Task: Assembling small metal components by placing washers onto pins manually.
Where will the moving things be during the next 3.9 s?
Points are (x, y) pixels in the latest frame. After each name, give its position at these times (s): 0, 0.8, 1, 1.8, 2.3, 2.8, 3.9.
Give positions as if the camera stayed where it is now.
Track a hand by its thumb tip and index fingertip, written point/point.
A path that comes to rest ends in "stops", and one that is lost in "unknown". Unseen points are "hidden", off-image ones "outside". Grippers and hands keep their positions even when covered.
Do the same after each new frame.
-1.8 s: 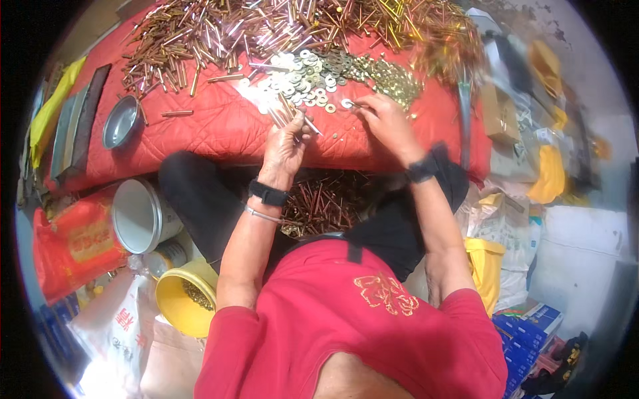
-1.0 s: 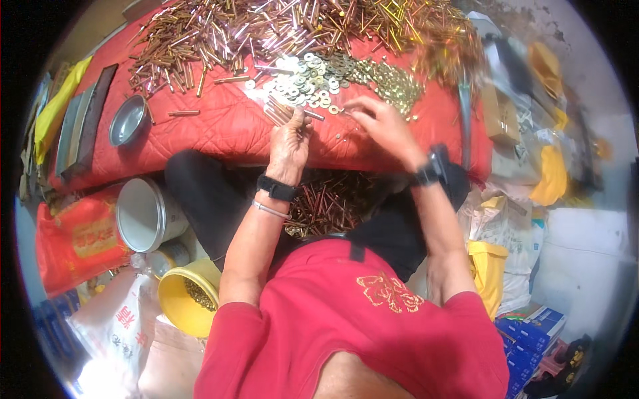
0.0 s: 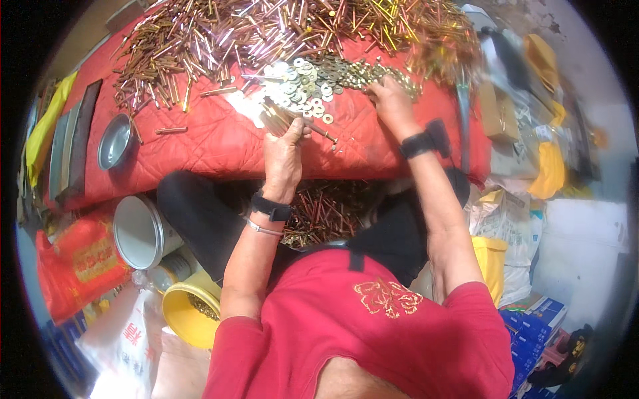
bunch of copper-coloured tubes: (276, 117) (291, 107) (302, 126) (312, 135) (310, 134) (309, 138) (315, 146)
copper-coloured tube: (313, 128) (306, 128) (319, 148) (325, 160) (323, 160) (320, 164) (328, 186)
brass threaded pin: (330, 139) (317, 106) (334, 127) (343, 144) (342, 142) (338, 146) (344, 164)
left hand: (300, 120)/(300, 116) (308, 117)/(311, 118) (321, 134)/(330, 143) (330, 149)/(334, 157) (328, 148)/(334, 157) (325, 146)/(332, 154) (330, 155)/(331, 158)
right hand: (372, 94)/(373, 91) (356, 106)/(352, 101) (344, 121)/(341, 109) (347, 123)/(339, 106) (347, 125)/(343, 105) (342, 132)/(339, 108) (365, 88)/(361, 83)

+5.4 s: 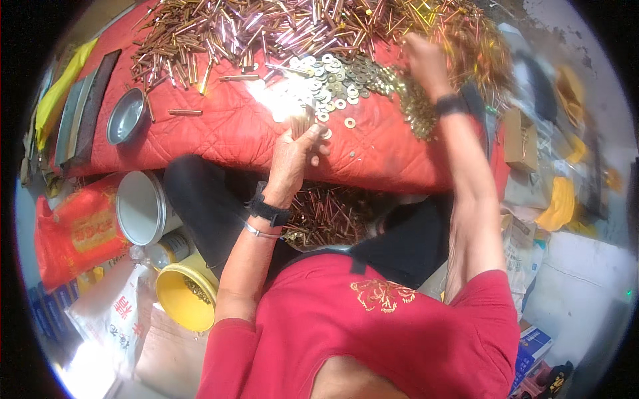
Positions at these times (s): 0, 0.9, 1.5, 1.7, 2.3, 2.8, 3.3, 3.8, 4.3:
bunch of copper-coloured tubes: (301, 122) (287, 127) (292, 129) (309, 128) (299, 124) (300, 110) (311, 79) (329, 85) (307, 104)
copper-coloured tube: hidden hidden (319, 127) (340, 130) (336, 148) (321, 141) (333, 93) (346, 78) (315, 117)
brass threaded pin: hidden hidden (342, 135) (361, 126) (356, 159) (312, 169) (348, 136) (336, 115) (324, 95)
left hand: (316, 124)/(322, 127) (306, 125)/(310, 119) (315, 123)/(318, 116) (323, 134)/(338, 139) (323, 136)/(325, 134) (314, 107)/(320, 108) (325, 78)/(329, 78) (344, 92)/(346, 86) (311, 109)/(326, 110)
right hand: (408, 50)/(403, 46) (340, 110)/(346, 113) (353, 140)/(348, 126) (369, 134)/(364, 120) (359, 161)/(357, 160) (329, 121)/(328, 115) (341, 109)/(339, 91) (361, 65)/(359, 64) (406, 111)/(403, 107)

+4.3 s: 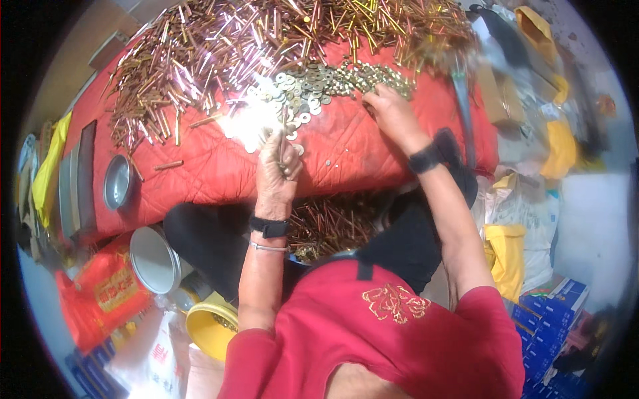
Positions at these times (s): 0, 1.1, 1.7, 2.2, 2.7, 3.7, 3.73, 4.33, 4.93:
bunch of copper-coloured tubes: (272, 130) (288, 160) (289, 159) (295, 162) (299, 162) (291, 161) (290, 160) (288, 163) (319, 196)
copper-coloured tube: (283, 140) (313, 165) (318, 162) (326, 164) (327, 169) (317, 174) (316, 173) (313, 178) (342, 185)
brass threaded pin: (285, 116) (323, 151) (328, 149) (337, 153) (338, 160) (333, 156) (331, 155) (329, 164) hidden
left hand: (277, 133)/(291, 129) (307, 162)/(317, 172) (310, 162)/(320, 173) (316, 169)/(320, 178) (317, 170)/(322, 176) (312, 169)/(316, 176) (311, 169)/(315, 176) (306, 169)/(310, 176) (327, 192)/(314, 194)
right hand: (372, 105)/(367, 101) (333, 144)/(327, 139) (340, 141)/(336, 133) (342, 144)/(340, 144) (331, 142)/(323, 121) (332, 142)/(327, 117) (332, 143)/(327, 118) (329, 153)/(319, 127) (337, 160)/(326, 155)

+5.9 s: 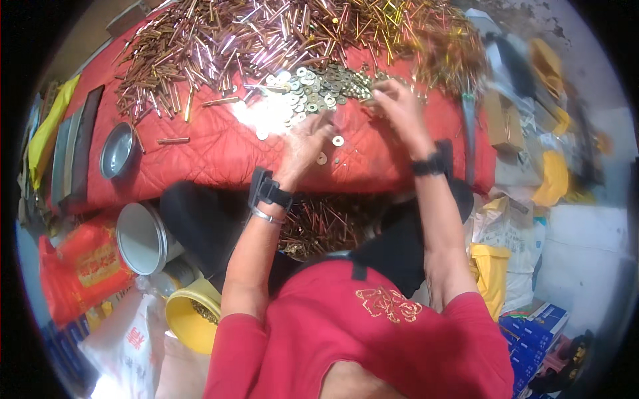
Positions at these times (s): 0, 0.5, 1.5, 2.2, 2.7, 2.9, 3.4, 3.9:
bunch of copper-coloured tubes: (318, 122) (295, 114) (279, 145) (286, 142) (285, 144) (290, 144) (286, 134) (291, 124)
copper-coloured tube: hidden hidden (299, 146) (313, 139) (318, 142) (319, 143) (310, 129) (321, 130)
brass threaded pin: hidden (346, 121) hidden (341, 151) (342, 150) (342, 154) (338, 141) (337, 138)
left hand: (329, 124)/(328, 113) (305, 114)/(303, 106) (292, 143)/(292, 130) (303, 138)/(297, 126) (303, 137)/(298, 132) (306, 139)/(303, 133) (297, 125)/(294, 120) (307, 116)/(302, 113)
right hand: (377, 94)/(375, 93) (348, 129)/(349, 122) (349, 135)/(349, 132) (353, 157)/(345, 145) (352, 156)/(343, 145) (350, 156)/(342, 147) (351, 125)/(358, 115) (343, 142)/(347, 140)

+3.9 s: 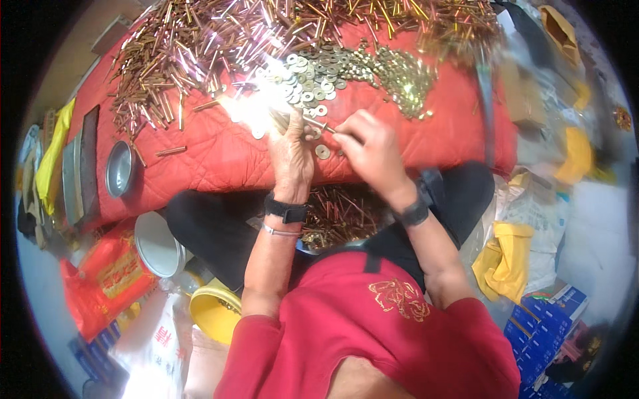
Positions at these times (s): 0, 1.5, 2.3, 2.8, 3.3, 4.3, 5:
bunch of copper-coloured tubes: (281, 120) (294, 151) (305, 155) stops
copper-coloured tube: (313, 123) (320, 163) (333, 168) (335, 169) (334, 170) (329, 171) (333, 192)
brass threaded pin: (330, 130) (333, 143) (348, 154) (351, 154) (348, 159) (343, 158) (358, 188)
left hand: (296, 109)/(291, 106) (318, 153)/(332, 156) (330, 163)/(336, 170) (334, 163)/(341, 170) (331, 162)/(336, 169) (325, 160)/(332, 167) (323, 155)/(324, 156)
right hand: (338, 134)/(342, 131) (344, 141)/(344, 137) (358, 151)/(354, 148) (360, 140)/(357, 137) (348, 141)/(343, 110) (335, 143)/(326, 119) (355, 103)/(351, 93)

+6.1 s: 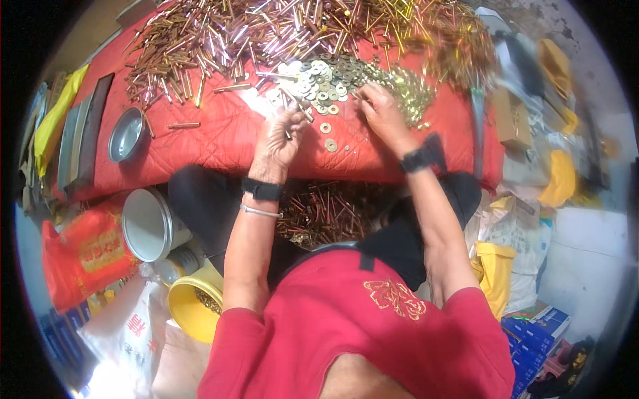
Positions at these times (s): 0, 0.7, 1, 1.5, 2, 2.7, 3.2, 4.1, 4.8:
bunch of copper-coloured tubes: (287, 105) (272, 133) (280, 131) (300, 129) (303, 136) (294, 109) (313, 130) (337, 129) (331, 133)
copper-coloured tube: (299, 107) (288, 134) (298, 131) (328, 127) (328, 151) (308, 129) (327, 151) (353, 147) (343, 155)
brass threaded pin: hidden (344, 150) (345, 141) (348, 125) (352, 152) (311, 101) (343, 130) (366, 138) (358, 145)
left hand: (290, 101)/(298, 99) (284, 126)/(295, 119) (291, 126)/(300, 117) (315, 134)/(326, 137) (317, 130)/(320, 140) (305, 107)/(318, 110) (329, 135)/(340, 145) (350, 141)/(353, 152) (346, 145)/(350, 158)
right hand: (357, 101)/(358, 95) (355, 153)/(354, 152) (344, 145)/(344, 145) (360, 133)/(353, 122) (362, 157)/(353, 150) (384, 98)/(387, 94) (366, 114)/(363, 112) (371, 127)/(362, 115) (364, 127)/(361, 113)

